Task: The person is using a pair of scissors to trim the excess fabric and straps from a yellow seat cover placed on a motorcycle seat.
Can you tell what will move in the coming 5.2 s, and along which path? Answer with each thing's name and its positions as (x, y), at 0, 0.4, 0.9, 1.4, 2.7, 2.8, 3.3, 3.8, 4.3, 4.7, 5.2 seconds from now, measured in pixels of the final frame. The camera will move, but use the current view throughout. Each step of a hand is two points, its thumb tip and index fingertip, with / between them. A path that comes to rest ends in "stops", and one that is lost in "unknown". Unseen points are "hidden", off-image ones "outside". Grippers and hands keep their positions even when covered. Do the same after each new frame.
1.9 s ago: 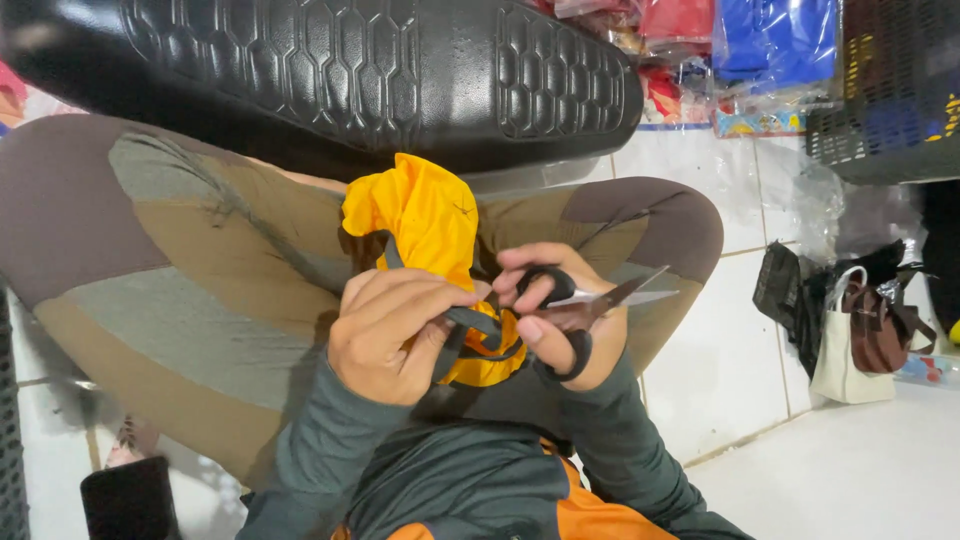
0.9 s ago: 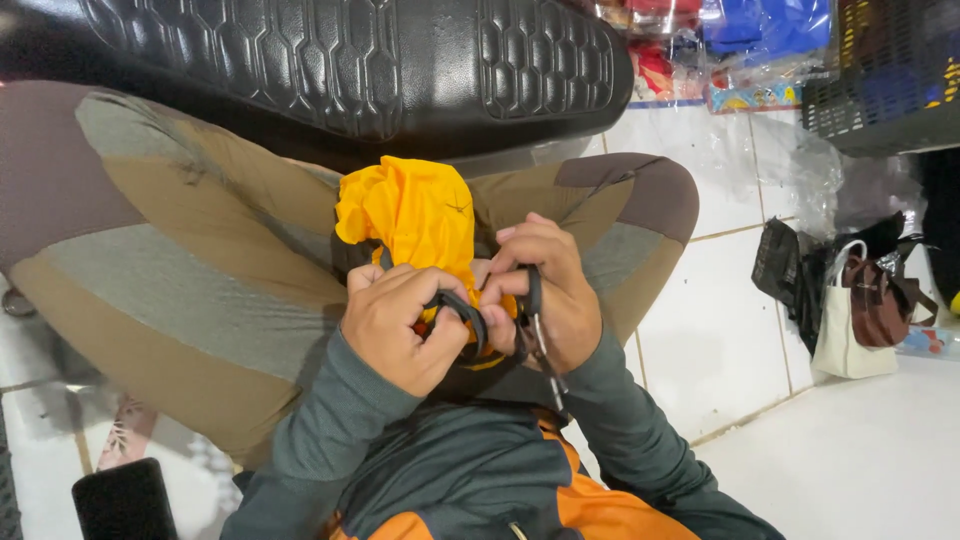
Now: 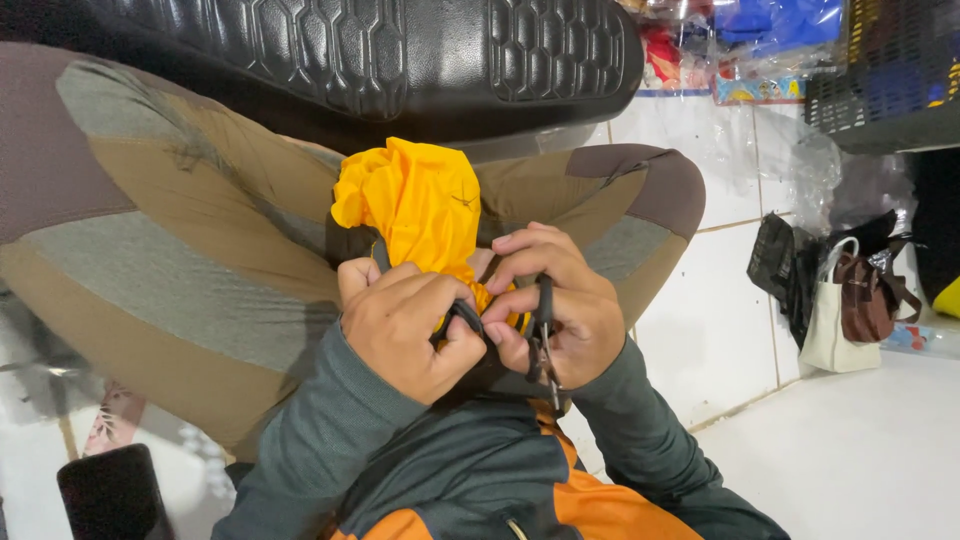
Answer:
black-handled scissors: (542, 342) (556, 305) (552, 340) (532, 348) (542, 344) (552, 328) (556, 329) (544, 341) (562, 280) (548, 293) (531, 313)
left hand: (449, 314)/(467, 313) (452, 314)/(468, 318) (450, 315)/(470, 314) (458, 310)/(471, 310) (458, 310)/(472, 304) (453, 308)/(470, 306) (456, 310)/(475, 305) (456, 305)/(468, 302) (453, 302)/(474, 294) (465, 300)/(479, 282) (466, 310)/(482, 295)
right hand: (486, 327)/(490, 317) (512, 293)/(505, 298) (491, 331)/(492, 318) (485, 324)/(490, 317) (487, 324)/(495, 318) (497, 301)/(502, 300) (499, 325)/(495, 314) (489, 318)/(490, 309) (509, 293)/(524, 263) (518, 334)/(568, 280) (517, 347)/(560, 311)

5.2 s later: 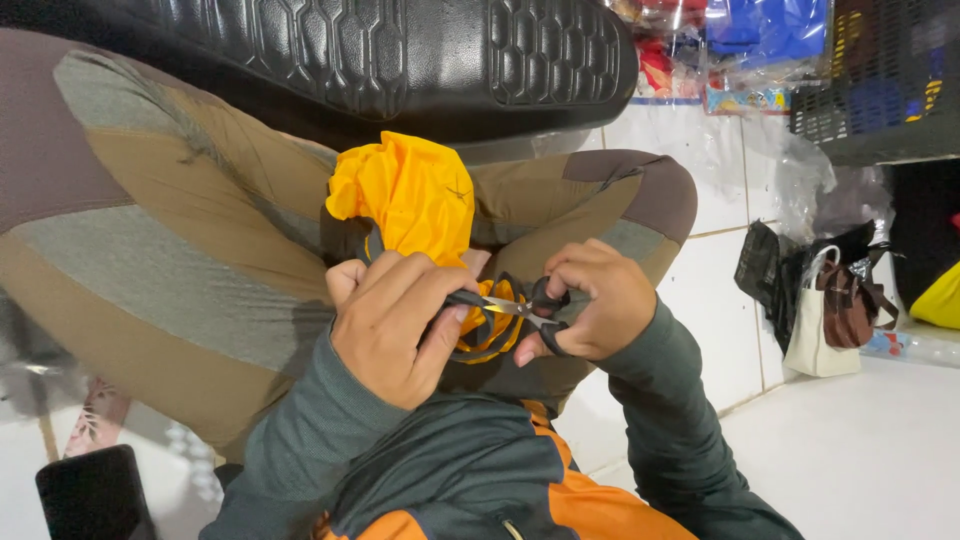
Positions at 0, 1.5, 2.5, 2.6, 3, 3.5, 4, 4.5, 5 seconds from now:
yellow seat cover with grey trim: (415, 219) (413, 220) (414, 223) (416, 222) (417, 225) (420, 237) (431, 247) stops
black-handled scissors: (525, 312) (521, 314) (563, 297) (577, 297) (557, 304) (549, 293) (550, 266) (543, 296) (535, 297)
left hand: (462, 306)/(479, 292) (455, 307)/(480, 295) (454, 305)/(478, 293) (455, 306)/(479, 290) (459, 305)/(455, 292) (466, 319)/(458, 306) (481, 325)/(480, 310) (469, 311)/(460, 292) (466, 315)/(457, 295)
right hand: (510, 345)/(554, 310) (503, 345)/(553, 313) (514, 349)/(540, 280) (525, 334)/(541, 272) (500, 320)/(525, 282) (494, 299)/(499, 275) (494, 290)/(496, 272) (555, 304)/(572, 294) (537, 303)/(572, 294)

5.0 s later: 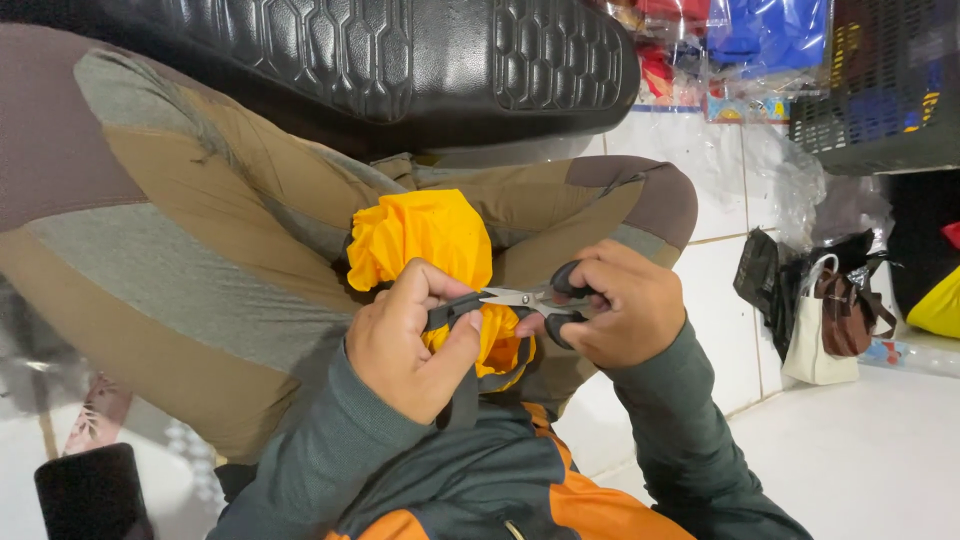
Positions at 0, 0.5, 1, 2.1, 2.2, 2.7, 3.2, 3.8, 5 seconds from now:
yellow seat cover with grey trim: (435, 249) (437, 250) (437, 250) (429, 228) (430, 226) (404, 179) (437, 167) (447, 170) (309, 160)
black-handled scissors: (537, 301) (533, 301) (530, 304) (607, 291) (621, 304) (657, 298) (741, 232) (794, 179) (687, 211)
left hand: (469, 319)/(460, 299) (472, 326)/(462, 304) (463, 333)/(452, 311) (453, 300)/(468, 229) (482, 248)/(516, 228) (320, 187)/(304, 173) (223, 150)/(120, 116) (176, 189)/(97, 117) unknown
right hand: (538, 308)/(573, 299) (550, 280)/(578, 288) (563, 299)/(574, 285) (548, 294)/(592, 238) (554, 292)/(618, 253) (597, 266)/(661, 264) (697, 204)/(751, 211) (753, 177)/(812, 170) (651, 199)/(705, 188)

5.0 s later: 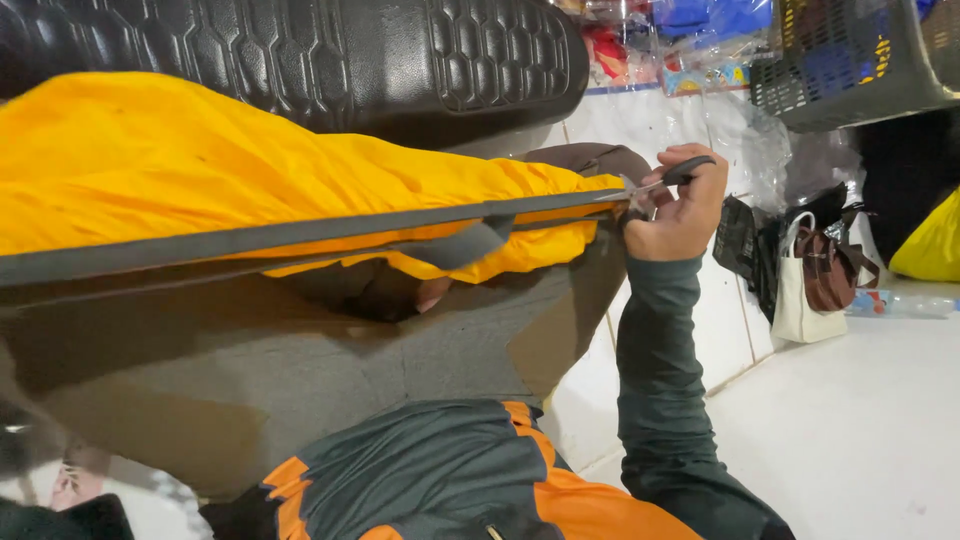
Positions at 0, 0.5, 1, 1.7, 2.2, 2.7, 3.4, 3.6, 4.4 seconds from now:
yellow seat cover with grey trim: (255, 187) (248, 197) (280, 209) (356, 215) (350, 233) (336, 239) (311, 244) stops
black-handled scissors: (648, 189) (650, 202) (650, 223) (671, 218) (658, 227) (578, 272) (547, 324) (541, 323) (528, 320)
right hand: (610, 181)/(663, 163) (604, 196)/(648, 181) (615, 230)/(644, 196) (604, 221)/(647, 197) (595, 246)/(635, 216) (535, 291)/(561, 237) (516, 344)/(584, 312) (514, 341)/(575, 309) (523, 306)/(571, 311)

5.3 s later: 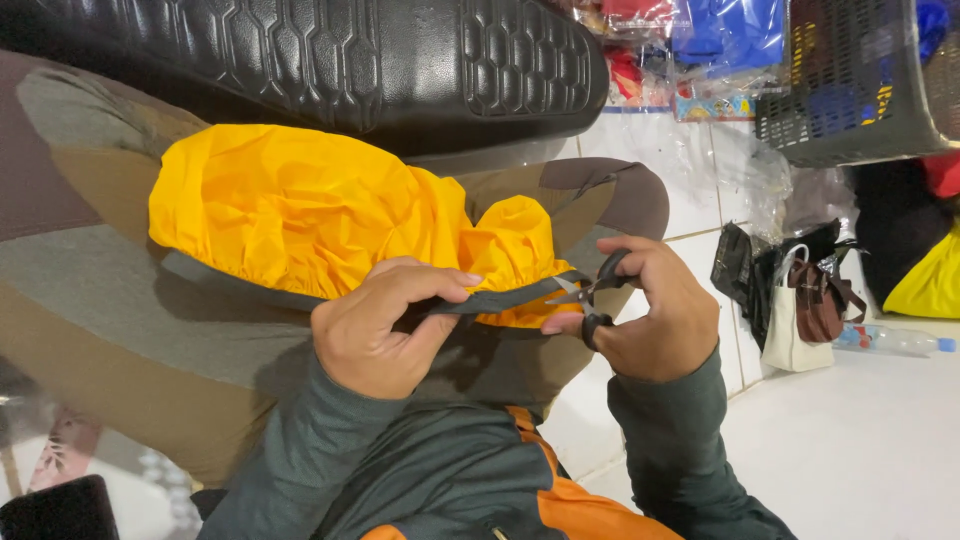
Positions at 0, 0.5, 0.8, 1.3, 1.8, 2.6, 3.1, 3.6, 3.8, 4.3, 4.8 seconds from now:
black-handled scissors: (588, 295) (565, 304) (556, 305) (552, 307) (544, 308) (560, 297) (554, 320) (545, 317) stops
left hand: (455, 291)/(461, 292) (456, 296)/(461, 316) (465, 300)/(467, 320) (464, 300)/(463, 324) (466, 303)/(465, 321) (470, 300)/(475, 327) (458, 302)/(462, 316) (460, 325)/(470, 323) (459, 326)/(468, 323) stops
right hand: (541, 311)/(612, 285) (533, 319)/(609, 293) (534, 314)/(597, 289) (528, 319)/(593, 286) (514, 329)/(577, 287) (523, 325)/(581, 286) (528, 332)/(584, 298) (536, 330)/(580, 289) (535, 330)/(578, 291) (543, 304)/(578, 287) (557, 281)/(582, 283)

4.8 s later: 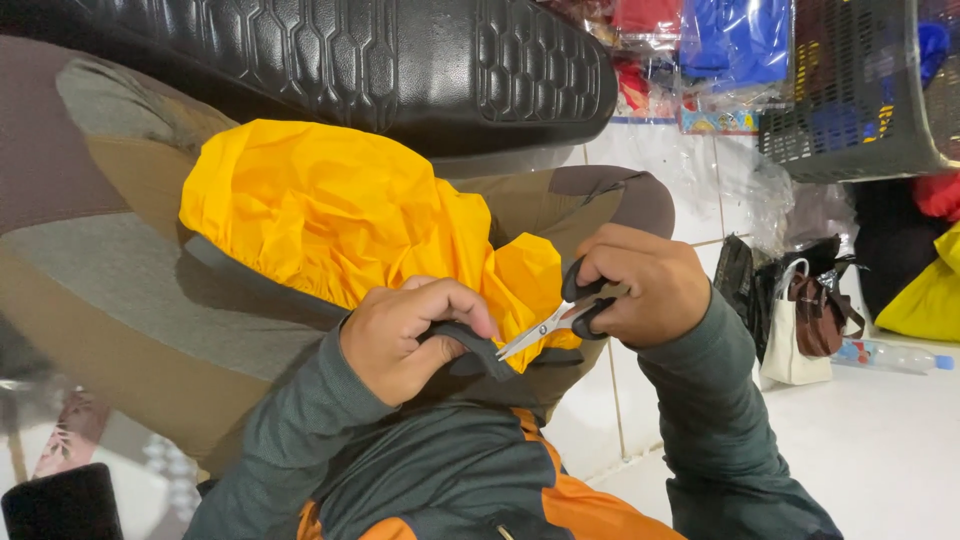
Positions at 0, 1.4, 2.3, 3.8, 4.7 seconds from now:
black-handled scissors: (555, 322) (555, 323) (551, 312) (633, 297) (552, 349)
left hand: (472, 334)/(483, 328) (472, 337)/(481, 334) (462, 317)/(467, 306) (446, 295)/(482, 291) (429, 288)/(420, 323)
right hand: (567, 286)/(592, 289) (562, 273)/(592, 289) (601, 253)/(598, 288) (564, 319)/(616, 270) (483, 348)/(538, 315)

